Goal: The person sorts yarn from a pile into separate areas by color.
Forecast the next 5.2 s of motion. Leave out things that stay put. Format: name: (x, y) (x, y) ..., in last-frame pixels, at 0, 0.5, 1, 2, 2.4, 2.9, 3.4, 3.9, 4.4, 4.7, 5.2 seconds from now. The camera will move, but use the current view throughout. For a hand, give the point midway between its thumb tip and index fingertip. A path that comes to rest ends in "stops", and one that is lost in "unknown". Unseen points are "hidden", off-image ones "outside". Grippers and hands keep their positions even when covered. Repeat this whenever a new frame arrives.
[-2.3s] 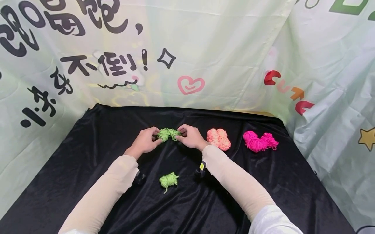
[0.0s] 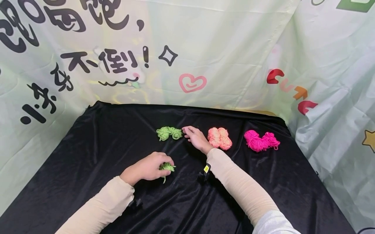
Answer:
small green yarn bundle: (166, 169) (159, 160) (154, 154) (149, 145) (148, 140) (147, 138) (147, 134) (148, 132) (151, 131) stops
left hand: (174, 171) (167, 162) (160, 156) (154, 146) (154, 140) (152, 137) (151, 133) (151, 131) (154, 130) (156, 130) (154, 126)

